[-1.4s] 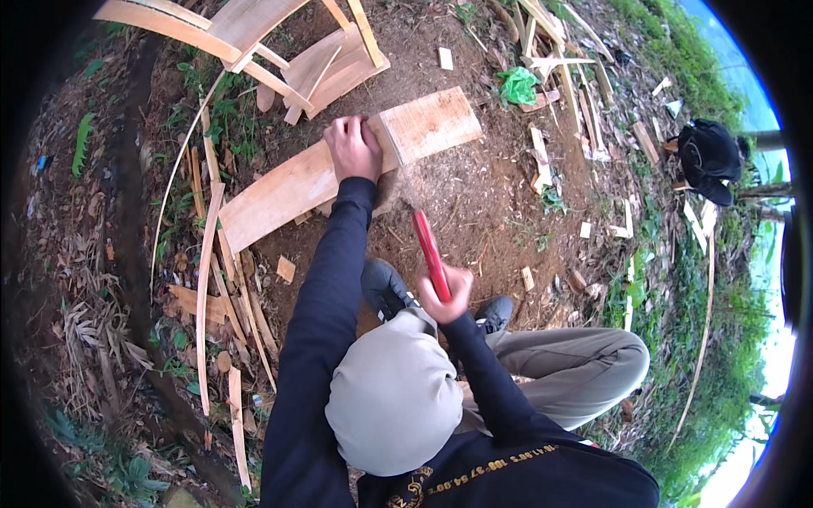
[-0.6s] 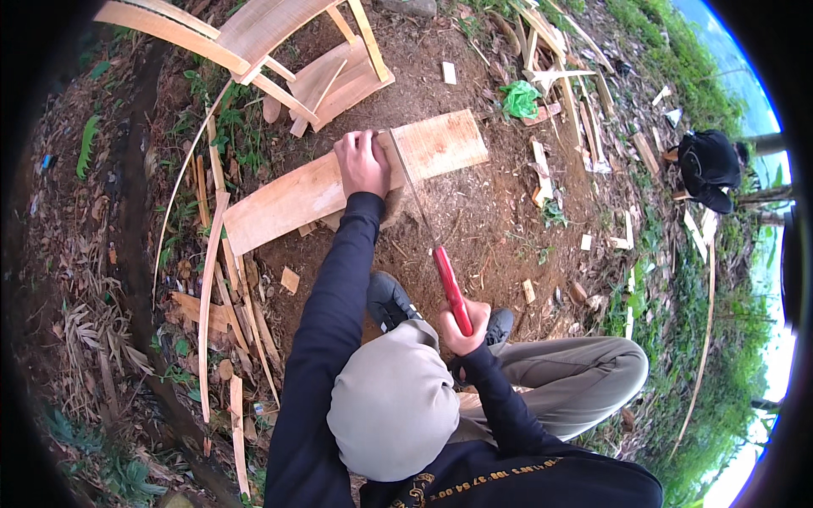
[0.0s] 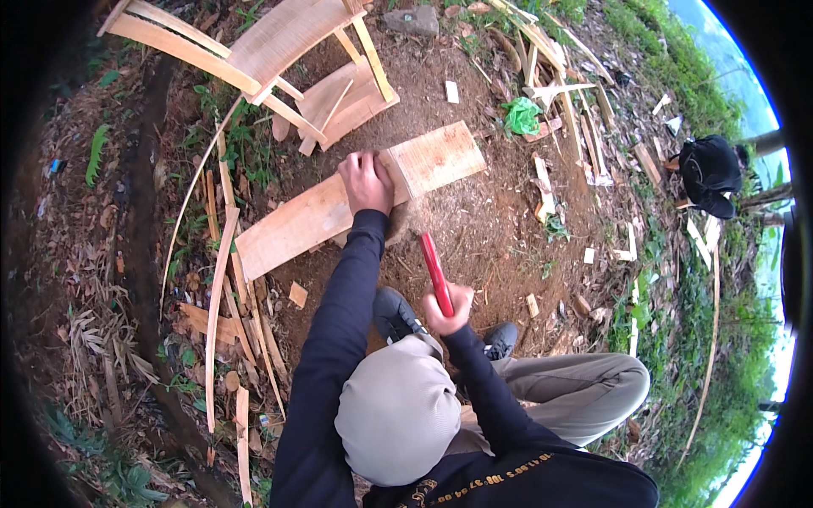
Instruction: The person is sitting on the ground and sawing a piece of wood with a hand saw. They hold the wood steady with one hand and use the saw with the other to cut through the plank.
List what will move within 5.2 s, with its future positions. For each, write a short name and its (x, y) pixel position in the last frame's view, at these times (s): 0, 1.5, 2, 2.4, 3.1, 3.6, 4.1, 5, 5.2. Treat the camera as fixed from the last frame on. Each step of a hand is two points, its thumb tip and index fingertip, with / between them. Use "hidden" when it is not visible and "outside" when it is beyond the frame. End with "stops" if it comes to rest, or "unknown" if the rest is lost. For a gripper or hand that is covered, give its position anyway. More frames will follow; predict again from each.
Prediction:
red-handled hand saw: (427, 239) (409, 211) (425, 228) (417, 213) (481, 190) (529, 161) (508, 162) (498, 210) (460, 220)
left hand: (374, 161)/(372, 154) (369, 161)/(367, 155) (371, 160)/(369, 153) (383, 163)/(381, 154) (370, 162)/(369, 150) (382, 221)/(352, 162) (383, 231)/(360, 174) (381, 208)/(355, 162) (384, 203)/(357, 156)
right hand: (430, 296)/(433, 302) (419, 268)/(428, 275) (437, 281)/(442, 288) (417, 267)/(424, 277) (471, 250)/(468, 248) (486, 178)/(502, 183) (482, 190)/(492, 201) (493, 269)/(481, 278) (475, 275)/(464, 293)

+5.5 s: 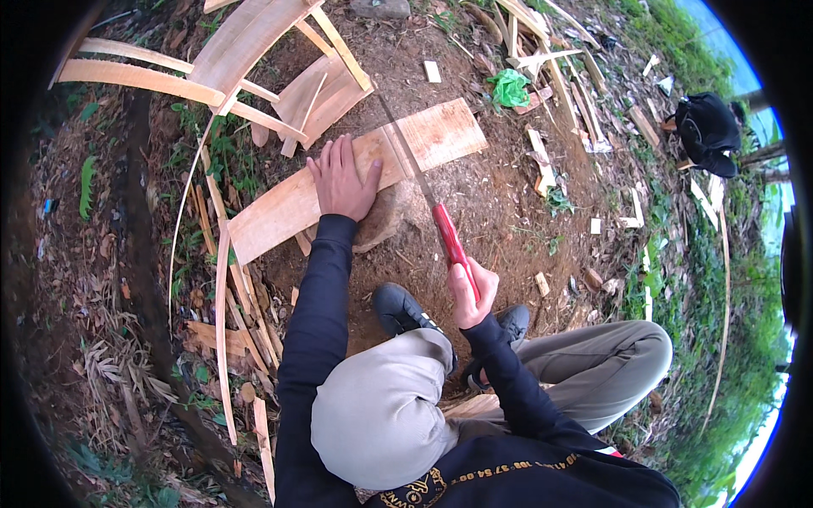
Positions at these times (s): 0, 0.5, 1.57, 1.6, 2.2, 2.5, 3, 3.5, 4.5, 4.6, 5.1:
red-handled hand saw: (440, 211) (439, 210) (438, 211) (438, 210) (437, 219) (439, 219) (452, 246) (461, 249) (445, 255) (457, 272) (463, 267)
right hand: (454, 267)/(454, 281) (454, 266)/(456, 280) (454, 263)/(448, 276) (457, 262)/(448, 275) (450, 264)/(449, 263) (450, 256)/(449, 273) (460, 283)/(459, 297) (469, 276)/(467, 297) (452, 281)/(454, 299) (462, 296)/(463, 312) (469, 291)/(471, 303)

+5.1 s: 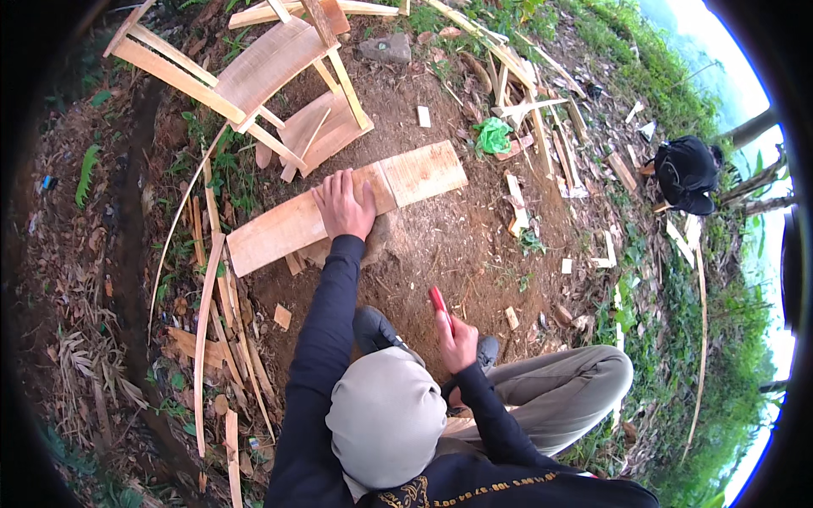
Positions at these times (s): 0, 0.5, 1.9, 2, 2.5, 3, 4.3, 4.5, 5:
red-handled hand saw: (434, 293) (423, 273) (419, 262) (412, 259) (406, 242) (417, 248) (420, 244) (411, 231) (420, 254)
right hand: (439, 315)/(441, 327) (426, 298)/(429, 318) (422, 287)/(424, 309) (417, 284)/(419, 306) (410, 264)/(412, 290) (422, 272)/(423, 299) (426, 267)/(428, 293) (419, 249)/(420, 278) (424, 276)/(426, 304)

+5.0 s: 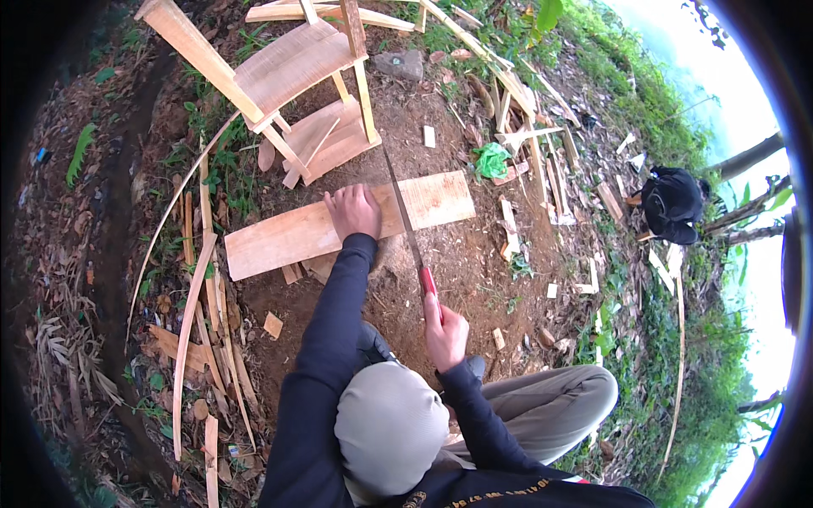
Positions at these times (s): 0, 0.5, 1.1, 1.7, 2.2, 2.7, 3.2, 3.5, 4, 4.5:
red-handled hand saw: (426, 273) (418, 235) (428, 267) (418, 251) (430, 274) (419, 241) (419, 262) (417, 231) (422, 261) (422, 247)
right hand: (430, 295)/(428, 322) (424, 255)/(425, 283) (435, 287)/(430, 314) (424, 274)/(424, 295) (433, 290)/(432, 314) (427, 266)/(428, 294) (424, 284)/(422, 307) (424, 251)/(424, 278) (428, 282)/(423, 309) (426, 268)/(425, 295)

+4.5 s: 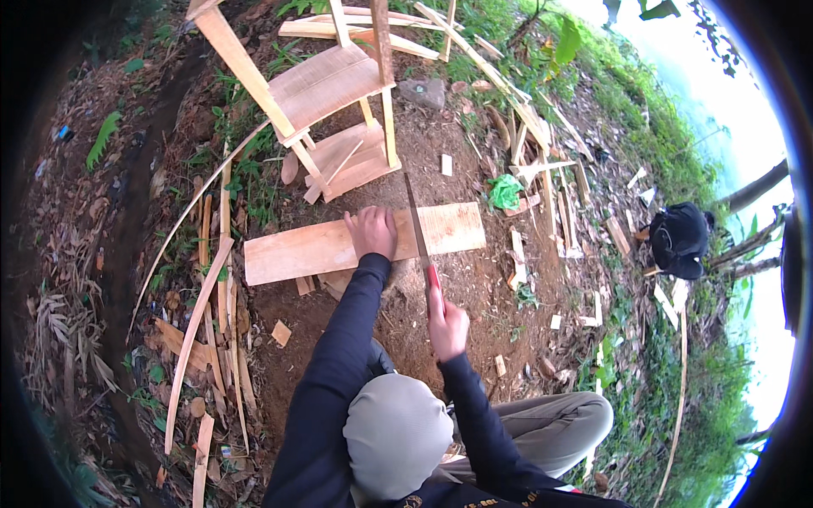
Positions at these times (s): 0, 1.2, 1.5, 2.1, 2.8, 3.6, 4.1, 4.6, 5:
red-handled hand saw: (432, 271) (427, 252) (430, 279) (430, 258) (439, 282) (434, 297) (430, 262) (430, 301) (428, 293)
right hand: (435, 290)/(432, 316) (431, 271)/(429, 298) (432, 302)/(424, 329) (437, 277)/(433, 302) (445, 303)/(441, 329) (438, 318)/(434, 342) (434, 286)/(433, 313) (431, 322)/(427, 339) (428, 308)/(424, 328)

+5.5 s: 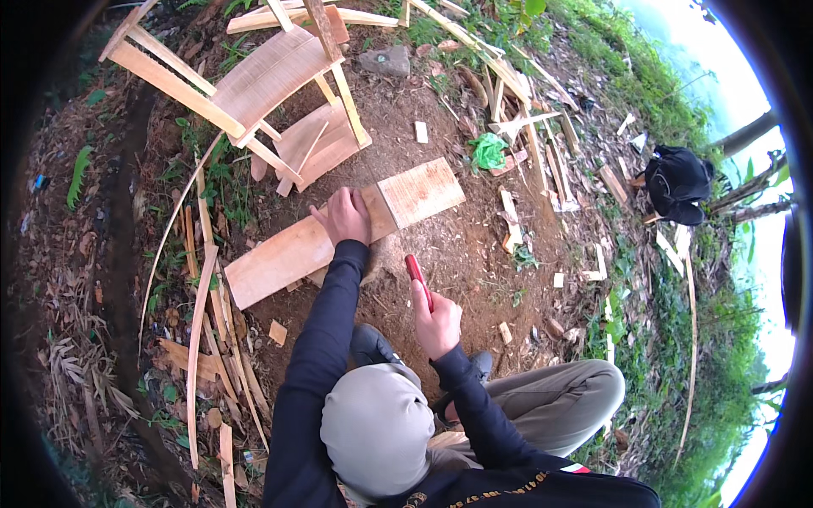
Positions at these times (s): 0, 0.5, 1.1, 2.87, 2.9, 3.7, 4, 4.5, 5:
red-handled hand saw: (410, 260) (411, 268) (407, 247) (419, 280) (420, 279) (414, 258) (422, 275) (405, 244) (412, 251)
left hand: (355, 190)/(352, 197) (370, 197)/(365, 200) (366, 195)/(362, 200) (376, 253)/(349, 197) (375, 252)/(349, 196) (376, 245)/(350, 195) stops
right hand: (415, 284)/(421, 308) (415, 291)/(415, 315) (413, 270)/(414, 296) (424, 298)/(432, 327) (424, 297)/(432, 327) (425, 280)/(431, 303) (430, 297)/(436, 315) (415, 266)/(423, 290) (422, 272)/(425, 293)

